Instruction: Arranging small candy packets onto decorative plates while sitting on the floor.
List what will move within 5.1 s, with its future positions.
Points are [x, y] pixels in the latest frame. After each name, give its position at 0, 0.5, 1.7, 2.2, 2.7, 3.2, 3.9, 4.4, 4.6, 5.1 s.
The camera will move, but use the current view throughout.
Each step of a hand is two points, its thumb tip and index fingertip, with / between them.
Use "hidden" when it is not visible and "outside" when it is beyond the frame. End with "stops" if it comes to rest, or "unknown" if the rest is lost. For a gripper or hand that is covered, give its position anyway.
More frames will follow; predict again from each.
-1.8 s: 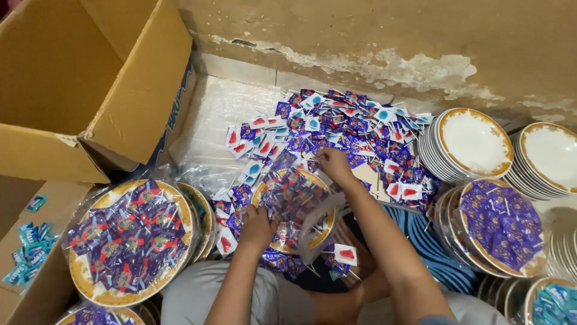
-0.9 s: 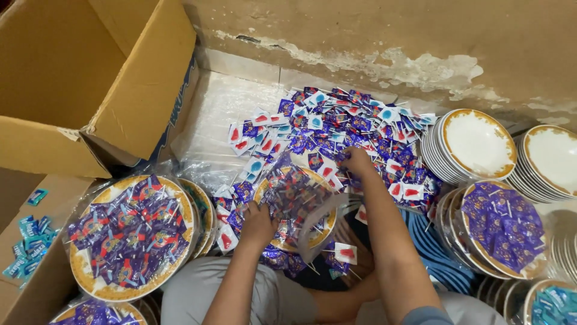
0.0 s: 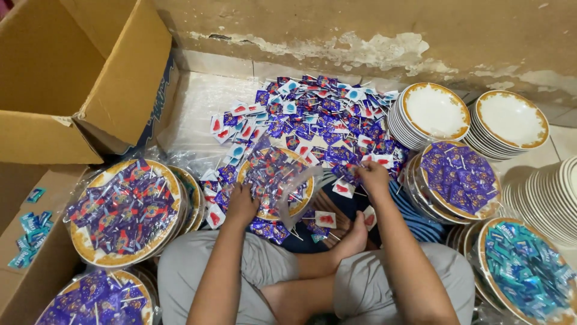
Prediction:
gold-rimmed plate filled with purple and red lollipops: [275, 183] [275, 182] [283, 173] [283, 174] [286, 176] [286, 178] [284, 175] [293, 180] [293, 186] [281, 190]
clear plastic bag: [284, 188] [285, 192] [287, 189] [289, 192] [292, 194] [293, 200] [290, 190] [298, 194] [297, 199] [285, 198]
purple lollipop packet: [343, 172] [290, 200] hidden hidden hidden hidden hidden hidden hidden hidden
left hand: [259, 200]/[250, 186] [286, 229]/[277, 216] [257, 204]/[257, 197] [252, 208]/[250, 210] [260, 215]/[255, 213] [260, 240]/[261, 236] [275, 198]/[266, 202] [261, 192]/[265, 196] [252, 189]/[266, 183] [244, 200]/[254, 192]
right hand: [353, 169]/[356, 165] [296, 201]/[300, 195] [311, 207]/[311, 199] [330, 205]/[334, 207] [327, 212]/[326, 203] [339, 211]/[341, 210] [310, 182]/[312, 181] [321, 190]/[320, 183] [325, 197]/[323, 187] [368, 218]/[323, 200]

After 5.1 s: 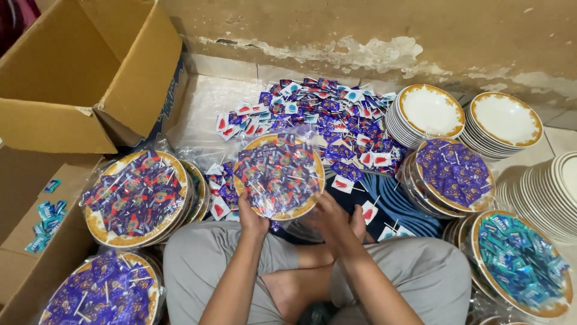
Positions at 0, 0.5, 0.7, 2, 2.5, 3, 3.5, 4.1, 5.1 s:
gold-rimmed plate filled with purple and red lollipops: [279, 176] [292, 181] [256, 196] [103, 267] stops
clear plastic bag: [281, 182] [293, 180] [257, 194] [102, 270] stops
white plate with gold rim: [431, 111] [431, 111] [431, 111] [431, 111] [431, 111] [437, 126] [435, 108] [428, 93] [315, 179]
left hand: [244, 189]/[254, 182] [245, 198]/[255, 192] [198, 228]/[214, 214] [181, 231]/[166, 213] [305, 196]/[298, 179] [370, 134]/[366, 124] [409, 106]/[394, 93] [395, 93]/[392, 79] [290, 182]/[281, 169]
right hand: [360, 202]/[319, 188] [326, 194]/[313, 185] [278, 204]/[258, 190] [264, 194]/[259, 191] [318, 184]/[318, 179] [459, 145]/[464, 141] [454, 125]/[469, 125] [448, 111]/[462, 109] [337, 179]/[346, 163]

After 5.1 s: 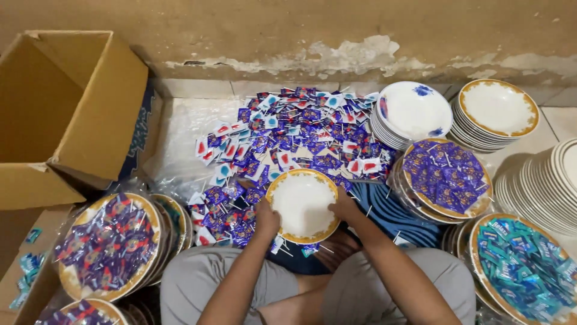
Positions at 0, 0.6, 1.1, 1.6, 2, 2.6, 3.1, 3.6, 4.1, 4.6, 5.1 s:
white plate with gold rim: [303, 206] [305, 220] [303, 219] [304, 218] [306, 217] [306, 217] [305, 218] [314, 259] [309, 265] [312, 232] [318, 219]
clear plastic bag: hidden [188, 162] [195, 153] [290, 186] [308, 158] [311, 177] [263, 169] [294, 185] [295, 181] [304, 180] [309, 183]
left hand: [276, 212]/[265, 197] [196, 179]/[183, 167] [192, 154]/[193, 149] [285, 153]/[283, 164] [264, 151]/[258, 148] [259, 198]/[255, 192] [232, 198]/[219, 186] [258, 195]/[257, 191] [259, 196]/[258, 192] [267, 204]/[266, 186] [268, 200]/[264, 196]
right hand: [326, 206]/[336, 187] [330, 195]/[331, 185] [327, 190]/[326, 187] [300, 223]/[310, 189] [332, 180]/[331, 181] [341, 187]/[350, 183] [330, 204]/[334, 200] [332, 227]/[332, 217] [323, 230]/[325, 211] [336, 207]/[338, 200] [345, 202]/[348, 200]

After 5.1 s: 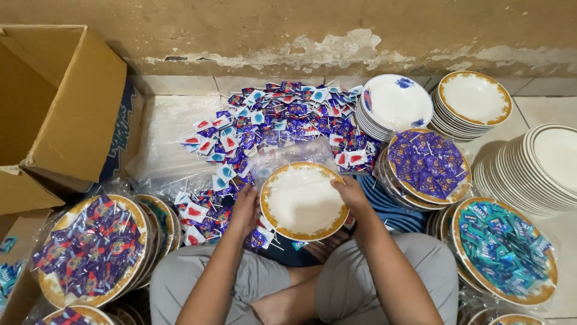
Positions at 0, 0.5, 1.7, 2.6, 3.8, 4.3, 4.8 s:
white plate with gold rim: [305, 200] [313, 177] [298, 170] [286, 175] [286, 176] [285, 167] [285, 176]
clear plastic bag: [293, 167] [302, 165] [296, 168] [286, 181] [288, 188] [287, 179] [287, 184]
left hand: [254, 187]/[251, 184] [290, 204]/[285, 202] [289, 206]/[291, 205] [248, 192]/[252, 183] [250, 190]/[251, 189] [272, 202]/[260, 195] [253, 195]/[250, 193]
right hand: [330, 181]/[332, 180] [348, 179]/[350, 181] [308, 186]/[316, 180] [320, 187]/[316, 186] [322, 185]/[324, 183] [314, 192]/[324, 186] [321, 185]/[332, 181]

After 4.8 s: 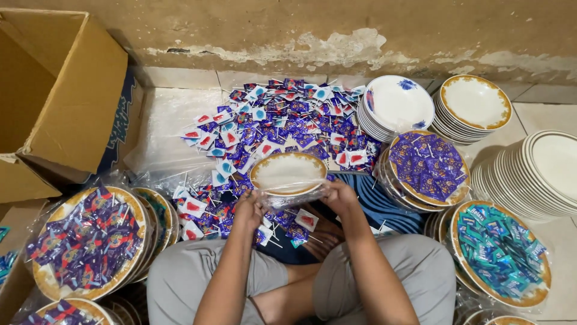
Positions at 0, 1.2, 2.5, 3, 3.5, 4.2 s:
white plate with gold rim: [288, 174] [262, 192] stops
clear plastic bag: [288, 182] [273, 190] stops
purple lollipop packet: hidden [323, 189] [246, 198] stops
purple lollipop packet: hidden hidden [339, 184] [334, 183] [293, 194] [258, 185]
left hand: [254, 192]/[251, 190] [271, 206]/[262, 194] [282, 203]/[271, 193] [279, 209]/[268, 193] stops
right hand: [324, 184]/[335, 181] [345, 189]/[342, 187] [287, 198]/[290, 190] [349, 197]/[349, 199] [314, 199]/[315, 197] [318, 217]/[319, 219]

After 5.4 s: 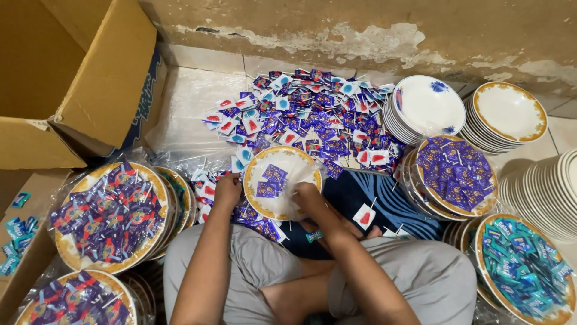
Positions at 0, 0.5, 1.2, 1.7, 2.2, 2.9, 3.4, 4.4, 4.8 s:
purple and white packet with red lollipop: hidden [322, 219] [336, 192] [337, 192] [299, 187] hidden hidden hidden hidden
purple and white packet with red lollipop: [364, 216] [364, 216] [364, 216] [364, 216] [364, 216] [364, 216] [336, 194] [262, 169] [262, 169]
purple lollipop packet: [333, 170] [333, 170] [333, 170] [333, 170] [333, 170] [333, 170] [333, 170] [330, 165] [329, 207]
right hand: [294, 195]/[296, 193] [315, 204]/[321, 203] [360, 198]/[359, 199] [357, 199]/[357, 201] [318, 190]/[320, 191] [374, 197]/[373, 198] [360, 194]/[358, 193] [339, 175]/[326, 166] [349, 189]/[343, 186]

